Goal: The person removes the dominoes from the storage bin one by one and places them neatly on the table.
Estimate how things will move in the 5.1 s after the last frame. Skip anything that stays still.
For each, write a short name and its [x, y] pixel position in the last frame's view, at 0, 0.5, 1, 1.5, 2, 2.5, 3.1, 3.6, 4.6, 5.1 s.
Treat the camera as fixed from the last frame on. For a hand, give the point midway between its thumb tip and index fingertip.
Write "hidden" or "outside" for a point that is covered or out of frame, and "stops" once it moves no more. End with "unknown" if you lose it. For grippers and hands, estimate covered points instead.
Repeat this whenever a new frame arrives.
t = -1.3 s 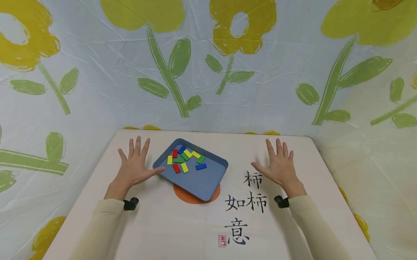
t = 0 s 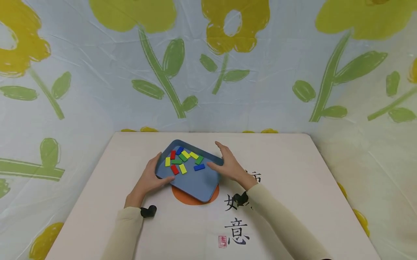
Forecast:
green domino: [177, 162] [177, 162] [177, 162] [177, 162] [177, 162] [176, 161] [175, 162] [175, 162] [183, 157] [189, 155]
right hand: [212, 152] [197, 148] [185, 150] [179, 156] [176, 160] [176, 163] [175, 165] [175, 163] [183, 160] [189, 157]

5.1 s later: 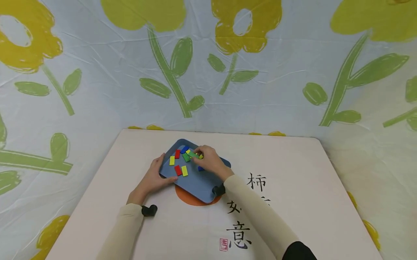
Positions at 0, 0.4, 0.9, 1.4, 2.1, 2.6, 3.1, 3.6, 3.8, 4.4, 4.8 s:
blue-gray tray: [195, 170] [195, 171] [195, 172] [195, 172] [197, 173] [200, 174] stops
green domino: [194, 155] [201, 152] [214, 150] [226, 151] [243, 156] [252, 159] [250, 159] stops
right hand: [193, 157] [201, 154] [214, 151] [227, 153] [244, 158] [254, 162] [252, 162] [250, 162] [251, 162] [251, 162] [243, 154]

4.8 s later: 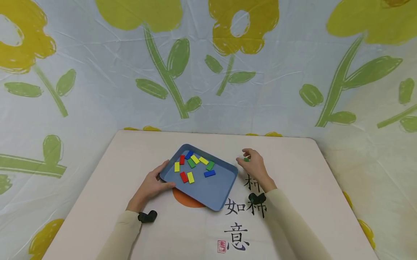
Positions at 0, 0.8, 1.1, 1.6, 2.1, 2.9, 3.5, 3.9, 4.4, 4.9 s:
green domino: [192, 163] [192, 163] [192, 163] [189, 163] [188, 165] [190, 164] [190, 163] [196, 161] [215, 156] [235, 155]
right hand: [241, 155] [199, 158] [192, 163] [189, 165] [188, 165] [189, 167] [189, 165] [195, 162] [215, 158] [235, 156]

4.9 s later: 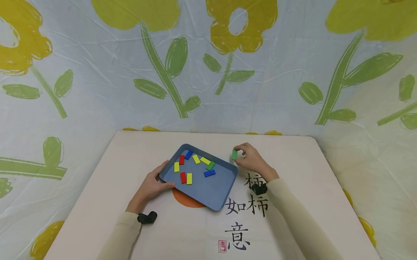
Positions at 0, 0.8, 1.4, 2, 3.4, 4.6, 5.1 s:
green domino: [235, 155] [251, 159] stops
right hand: [235, 155] [253, 159] [253, 162] [253, 162] [255, 158] [200, 162] [190, 168]

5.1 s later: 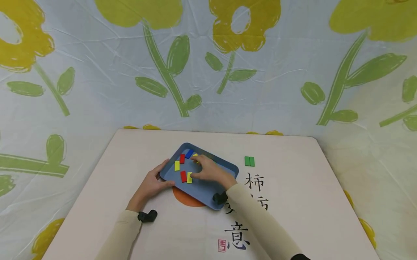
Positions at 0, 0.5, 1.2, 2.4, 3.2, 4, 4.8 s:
yellow domino: [190, 177] [190, 177] [189, 177] [208, 160] [235, 155] [253, 160] [258, 162]
right hand: [190, 167] [187, 175] [188, 179] [207, 161] [234, 156] [254, 160] [259, 162]

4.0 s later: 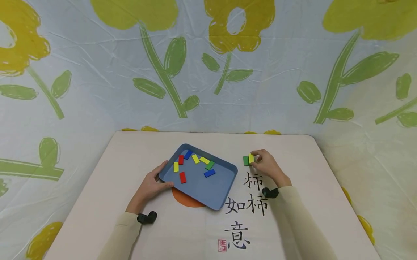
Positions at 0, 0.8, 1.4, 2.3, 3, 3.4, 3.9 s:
right hand: [252, 159] [257, 162] [257, 162] [257, 162] [252, 156] [233, 155] [216, 162]

